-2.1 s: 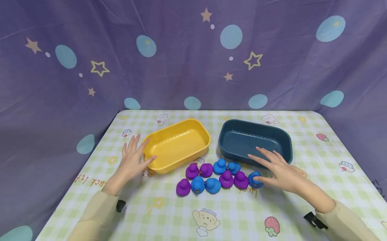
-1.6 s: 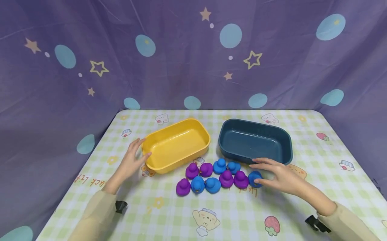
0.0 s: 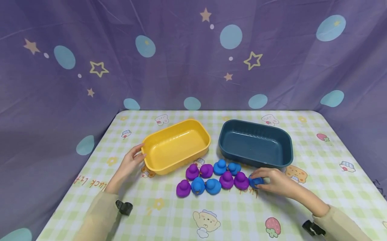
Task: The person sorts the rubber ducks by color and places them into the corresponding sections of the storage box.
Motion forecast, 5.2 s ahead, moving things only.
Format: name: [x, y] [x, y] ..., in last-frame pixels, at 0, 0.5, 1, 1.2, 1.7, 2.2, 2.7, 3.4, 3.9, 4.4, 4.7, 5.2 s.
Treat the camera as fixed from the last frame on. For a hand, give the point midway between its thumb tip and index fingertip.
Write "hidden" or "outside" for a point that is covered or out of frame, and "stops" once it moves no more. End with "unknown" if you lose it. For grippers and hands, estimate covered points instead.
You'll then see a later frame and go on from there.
blue rubber duck: [256, 181] [256, 181] [256, 179] [255, 178] [252, 174] [243, 169] [229, 163] [215, 148] [204, 140] [198, 136] [195, 136] [193, 136]
right hand: [248, 183] [249, 183] [249, 181] [249, 180] [247, 176] [238, 171] [224, 165] [208, 148] [198, 139] [191, 133] [189, 134] [187, 134]

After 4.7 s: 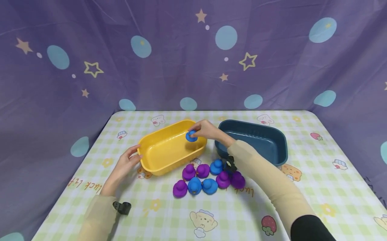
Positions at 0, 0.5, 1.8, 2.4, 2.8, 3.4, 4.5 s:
right hand: [185, 134] [183, 134] [179, 136] [178, 134] [179, 133] [187, 136] [209, 154]

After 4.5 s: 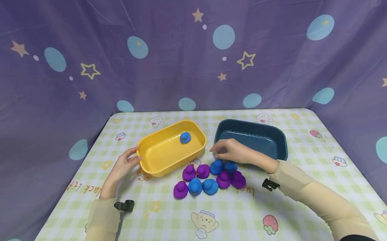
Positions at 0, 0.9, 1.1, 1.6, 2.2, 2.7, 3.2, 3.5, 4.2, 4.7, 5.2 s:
blue rubber duck: [230, 167] [230, 167] [230, 167] [230, 167] [229, 167] [230, 167] [230, 166] [229, 165] [225, 163] [220, 159] [215, 155]
right hand: [208, 154] [219, 166] [220, 168] [221, 169] [222, 169] [222, 169] [223, 168] [222, 167] [219, 164] [214, 160] [208, 155]

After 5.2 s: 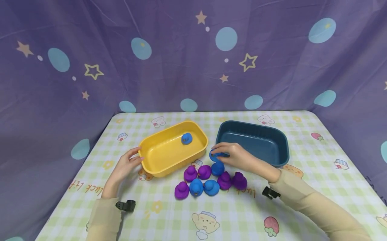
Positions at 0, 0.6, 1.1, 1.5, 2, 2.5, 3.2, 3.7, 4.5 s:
blue rubber duck: [216, 156] [206, 148] [199, 145] [196, 143] [193, 143] [193, 146] [194, 147] stops
right hand: [210, 156] [199, 148] [193, 145] [189, 142] [186, 143] [187, 145] stops

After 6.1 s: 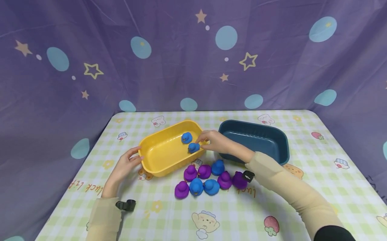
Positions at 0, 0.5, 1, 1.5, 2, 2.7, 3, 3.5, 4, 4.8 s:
right hand: [194, 146] [199, 152] [205, 160] [209, 164] [211, 166] stops

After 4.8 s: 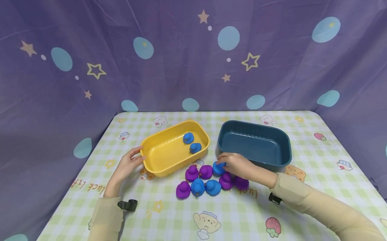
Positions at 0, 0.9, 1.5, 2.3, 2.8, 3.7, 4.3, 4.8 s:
blue rubber duck: [220, 168] [215, 161] [205, 155] [194, 146] [186, 143] [179, 141] [177, 143] [177, 144]
right hand: [215, 166] [211, 160] [201, 153] [190, 144] [182, 140] [175, 138] [172, 140] [172, 142]

